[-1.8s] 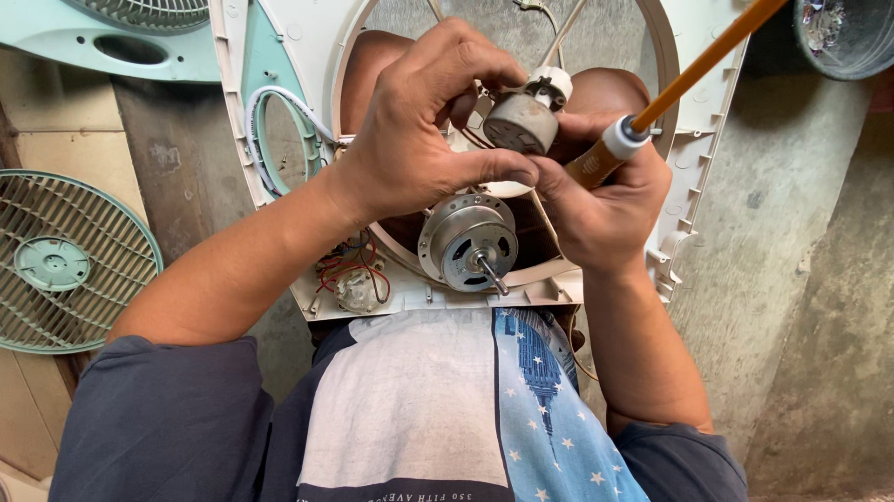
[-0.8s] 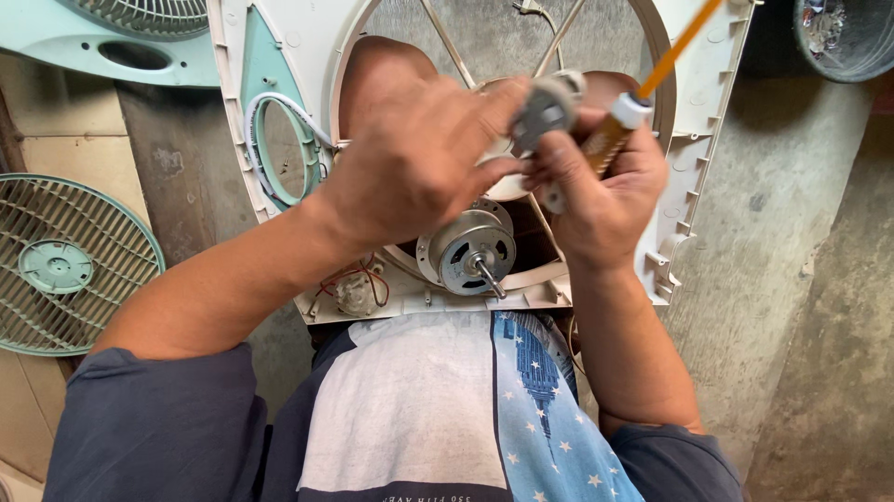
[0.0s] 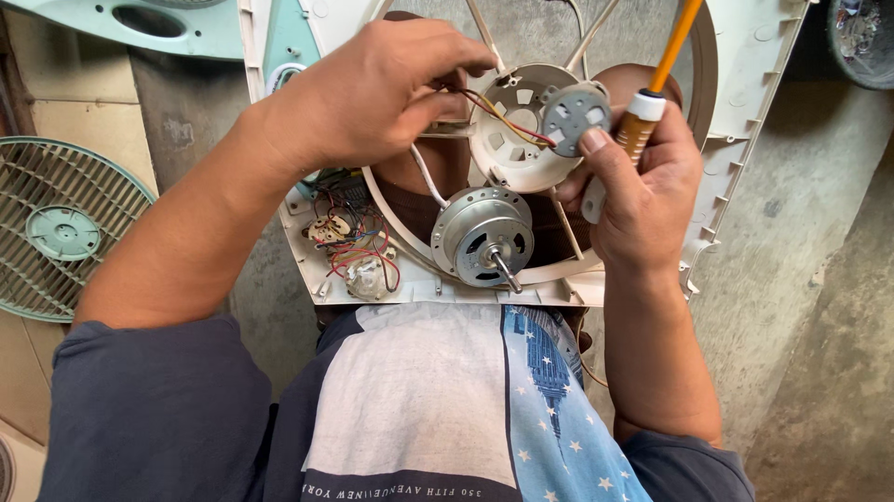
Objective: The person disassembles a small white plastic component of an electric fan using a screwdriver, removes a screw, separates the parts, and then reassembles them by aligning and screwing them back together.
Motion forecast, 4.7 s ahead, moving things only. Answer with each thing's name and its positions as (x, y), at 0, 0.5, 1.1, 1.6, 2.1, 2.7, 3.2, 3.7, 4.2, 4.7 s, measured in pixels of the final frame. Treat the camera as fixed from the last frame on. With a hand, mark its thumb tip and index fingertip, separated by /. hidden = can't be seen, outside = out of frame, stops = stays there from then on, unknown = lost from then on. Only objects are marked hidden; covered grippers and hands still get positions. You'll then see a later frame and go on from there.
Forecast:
orange screwdriver with white collar: (651, 95) (610, 93) (672, 101) (670, 99) (658, 98) (657, 99) (654, 97) (650, 100) (645, 98) (637, 94)
small round grey motor with white plastic gear: (574, 119) (555, 116) (520, 122) (518, 125) (515, 131) (515, 131) (511, 126) (515, 127) (519, 131) (519, 133)
white plastic fan housing with metal motor: (527, 125) (527, 125) (538, 123) (547, 124) (538, 126) stops
left hand: (462, 109)/(491, 58) (503, 184)/(528, 102) (497, 136)/(547, 88) (483, 143)/(534, 114) (493, 131)/(528, 110) (494, 128)/(525, 100) (487, 122)/(519, 101) (500, 116)/(510, 102) (506, 124)/(528, 100) (504, 121)/(527, 103)
right hand: (594, 136)/(607, 125) (569, 128)/(583, 117) (619, 124)/(626, 131) (619, 125)/(625, 130) (611, 123)/(614, 127) (611, 124)/(615, 128) (609, 123)/(615, 128) (605, 124)/(611, 127) (601, 122)/(605, 126) (594, 122)/(598, 125)

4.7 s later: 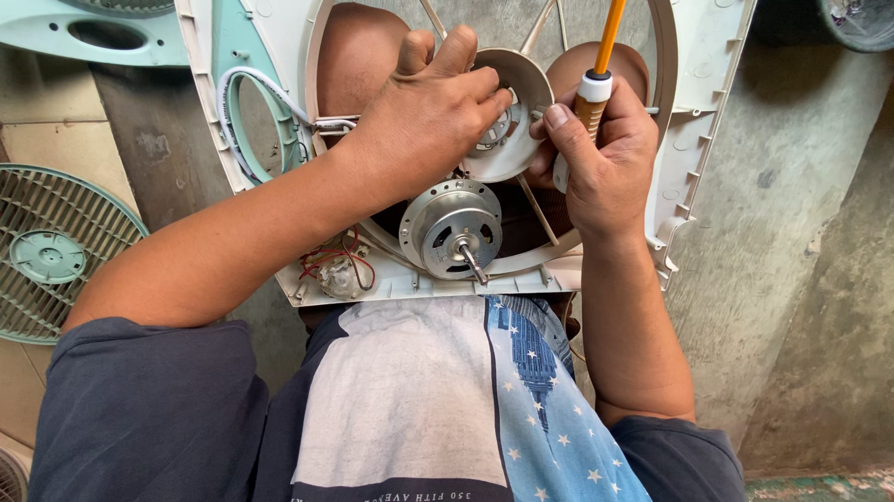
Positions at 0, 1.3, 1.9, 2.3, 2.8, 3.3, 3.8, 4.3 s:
orange screwdriver with white collar: (598, 77) (567, 90) (625, 97) (626, 99) (625, 103) (629, 92) (578, 76) (573, 46)
small round grey motor with white plastic gear: (486, 124) (464, 116) (478, 116) (487, 116) (497, 116) (475, 103) (495, 78) (492, 97)
white plastic fan housing with metal motor: (493, 114) (485, 105) (488, 108) (491, 107) (496, 105) (487, 106) (474, 110) (474, 110)
left hand: (469, 112)/(491, 93) (441, 113)/(438, 106) (460, 137)/(455, 139) (462, 147)/(458, 134) (470, 146)/(468, 111) (480, 139)/(448, 98) (513, 60)/(456, 105) (455, 159)/(514, 63)
right hand: (557, 108)/(562, 111) (499, 133)/(524, 114) (554, 125)/(571, 132) (560, 127)/(578, 132) (561, 131)/(582, 130) (554, 123)/(570, 126) (480, 133)/(548, 55) (512, 121)/(545, 39)

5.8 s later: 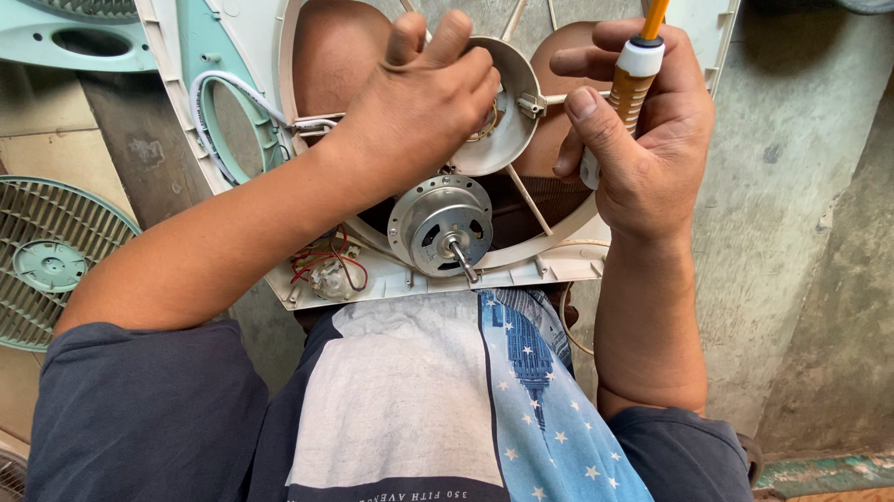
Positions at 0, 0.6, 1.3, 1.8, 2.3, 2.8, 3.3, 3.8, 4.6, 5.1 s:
orange screwdriver with white collar: (644, 50) (637, 39) (617, 51) (619, 55) (622, 57) stops
small round grey motor with white plastic gear: (481, 114) (481, 106) (484, 84) (486, 88) (484, 87) (484, 92) (487, 95) stops
white plastic fan housing with metal motor: (478, 106) (481, 98) (482, 80) (486, 86) (486, 90) stops
left hand: (458, 97)/(462, 85) (458, 97)/(490, 52) (444, 79)/(435, 76) (461, 90)/(476, 49) (463, 101)/(468, 80) (483, 135)/(457, 66) (461, 103)/(457, 76) (458, 91)/(452, 80) (463, 94)/(457, 78) (471, 104)/(458, 75)
right hand: (579, 90)/(606, 45) (574, 84)/(599, 46) (548, 82)/(571, 63) (550, 86)/(570, 73) stops

